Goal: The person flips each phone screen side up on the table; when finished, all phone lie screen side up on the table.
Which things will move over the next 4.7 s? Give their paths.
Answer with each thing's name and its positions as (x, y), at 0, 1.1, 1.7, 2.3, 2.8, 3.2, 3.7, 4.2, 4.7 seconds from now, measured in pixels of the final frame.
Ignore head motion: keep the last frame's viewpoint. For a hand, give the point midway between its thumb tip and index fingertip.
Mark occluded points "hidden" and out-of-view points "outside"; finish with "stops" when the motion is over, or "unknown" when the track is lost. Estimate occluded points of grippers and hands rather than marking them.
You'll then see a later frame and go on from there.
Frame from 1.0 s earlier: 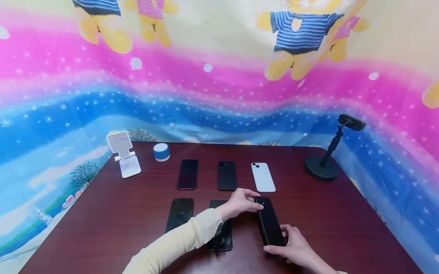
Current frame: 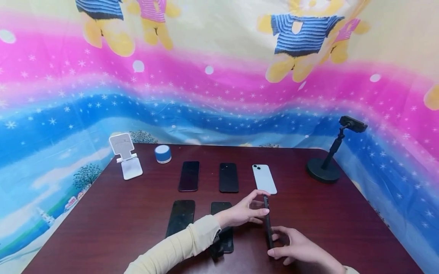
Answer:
left hand: (265, 202) (257, 200) (254, 207) (253, 212) (252, 213) (252, 214) (252, 214) (252, 213) (241, 181)
right hand: (266, 237) (274, 213) (276, 219) (275, 222) (275, 222) (274, 222) (273, 220) (274, 207) (245, 193)

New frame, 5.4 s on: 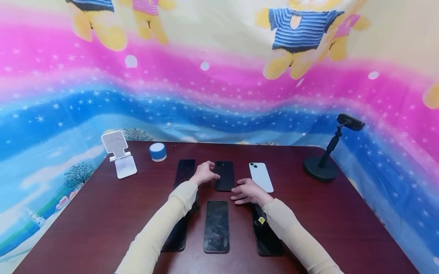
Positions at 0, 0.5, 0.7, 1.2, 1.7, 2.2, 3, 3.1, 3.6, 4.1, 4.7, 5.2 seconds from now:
small black phone: (224, 176) (224, 176) (224, 175) (224, 176) (219, 173) (219, 173) (218, 172) (219, 172) (212, 168) (210, 167) (211, 169) (214, 171)
left hand: (214, 170) (215, 164) (216, 164) (213, 162) (207, 155) (211, 159) (208, 157) (208, 157) (208, 155) (206, 162) (202, 166) (204, 168)
right hand: (232, 185) (229, 180) (229, 179) (226, 180) (220, 176) (218, 181) (218, 182) (218, 182) (212, 177) (211, 177) (216, 176) (219, 181)

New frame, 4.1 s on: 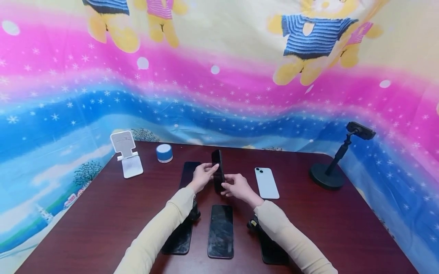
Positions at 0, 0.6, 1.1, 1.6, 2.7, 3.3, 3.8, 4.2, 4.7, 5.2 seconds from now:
small black phone: (218, 171) (219, 173) (222, 175) (225, 178) (224, 178) (225, 177) (228, 174) stops
left hand: (212, 164) (208, 169) (210, 171) (212, 176) (212, 177) (212, 177) (211, 173) (232, 169) (251, 172) (249, 171)
right hand: (218, 180) (223, 180) (225, 184) (227, 183) (226, 182) (227, 181) (229, 182) (251, 182) (270, 186) (266, 188)

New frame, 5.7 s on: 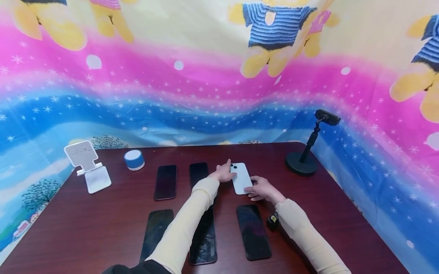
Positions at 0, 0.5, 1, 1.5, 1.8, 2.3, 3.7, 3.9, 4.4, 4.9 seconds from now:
white phone: (241, 178) (240, 178) (238, 175) (238, 172) (238, 172) (235, 170) (234, 170) (234, 170) (234, 171) (234, 175)
left hand: (230, 166) (227, 164) (224, 159) (231, 163) (230, 163) (228, 159) (222, 168) (222, 168) (222, 173) (223, 176)
right hand: (244, 183) (241, 184) (234, 184) (236, 181) (238, 181) (235, 180) (240, 180) stops

